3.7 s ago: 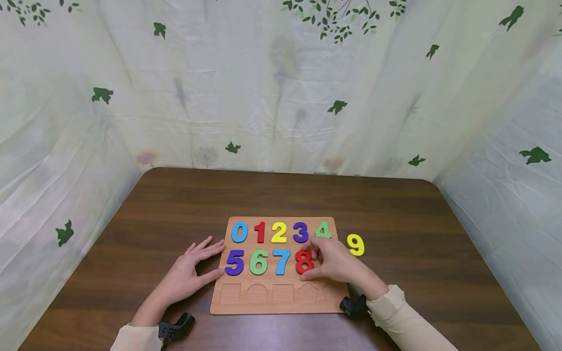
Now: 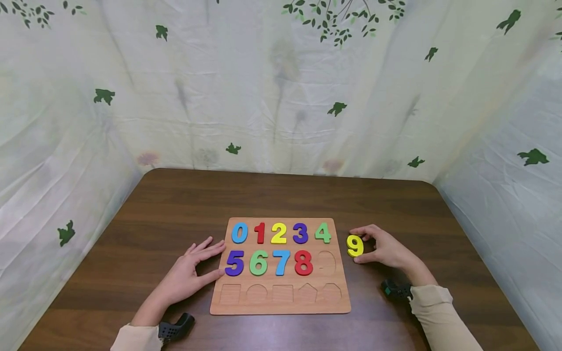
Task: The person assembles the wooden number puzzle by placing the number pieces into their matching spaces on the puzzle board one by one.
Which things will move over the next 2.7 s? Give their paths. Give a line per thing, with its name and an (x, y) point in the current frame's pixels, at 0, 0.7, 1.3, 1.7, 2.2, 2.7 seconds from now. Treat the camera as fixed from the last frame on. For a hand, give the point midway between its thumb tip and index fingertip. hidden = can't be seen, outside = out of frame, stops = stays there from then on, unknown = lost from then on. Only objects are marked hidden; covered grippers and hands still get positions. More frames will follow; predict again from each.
yellow number 9 piece: (355, 246) (342, 251) (329, 259) (327, 261) (327, 262) hidden
right hand: (342, 247) (330, 252) (318, 262) stops

